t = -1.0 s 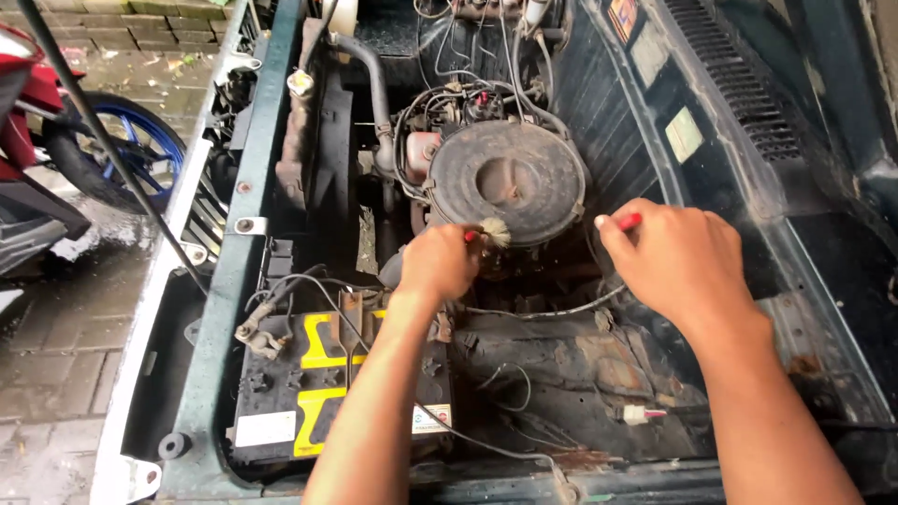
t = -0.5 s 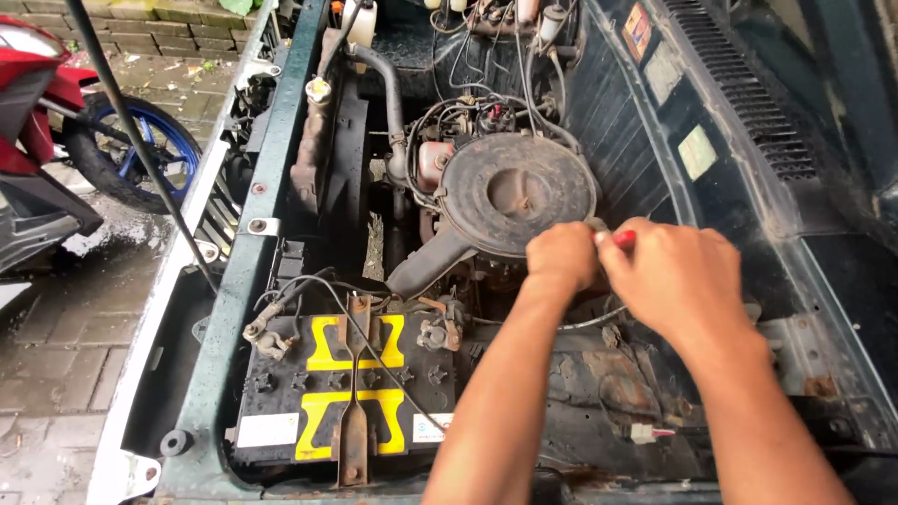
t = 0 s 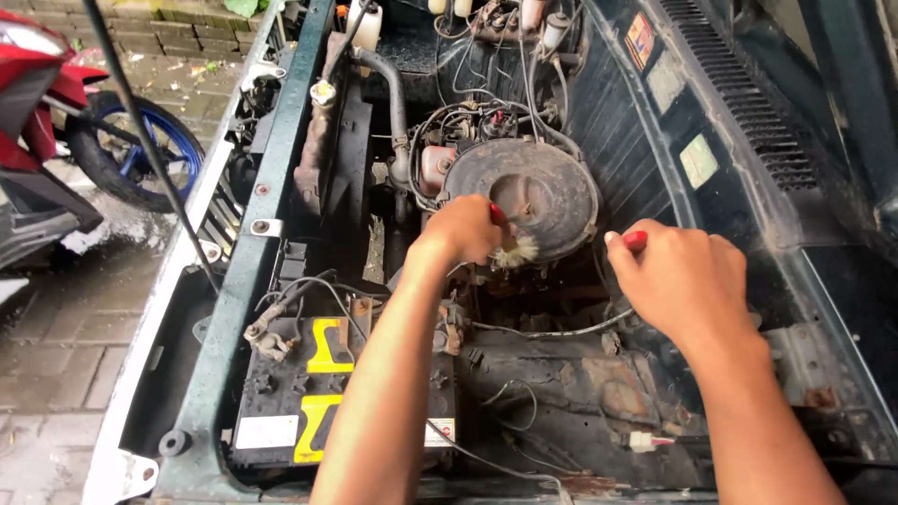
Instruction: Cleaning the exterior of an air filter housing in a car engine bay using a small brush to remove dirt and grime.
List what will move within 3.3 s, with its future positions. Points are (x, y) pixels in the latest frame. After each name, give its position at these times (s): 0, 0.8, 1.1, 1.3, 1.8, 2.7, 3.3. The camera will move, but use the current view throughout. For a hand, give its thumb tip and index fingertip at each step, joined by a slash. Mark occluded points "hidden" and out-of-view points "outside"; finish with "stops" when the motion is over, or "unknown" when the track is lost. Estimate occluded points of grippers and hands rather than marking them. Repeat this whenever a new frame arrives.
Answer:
small red-handled bristle brush: (507, 236) (529, 234) (522, 230) (585, 225) (499, 235) (480, 214) (506, 204)
red-handled hand tool: (634, 241) (623, 242) (613, 250) (600, 252) (616, 260) stops
left hand: (507, 232)/(492, 244) (514, 239)/(507, 234) (509, 244)/(501, 237) (574, 241)/(575, 241) (496, 233)/(490, 242) (461, 221)/(460, 224) (483, 204)/(487, 211)
right hand: (617, 237)/(631, 262) (599, 244)/(619, 260) (597, 252)/(612, 267) (593, 259)/(603, 265) (602, 259)/(621, 286) (608, 268)/(620, 289) (613, 272)/(622, 293)

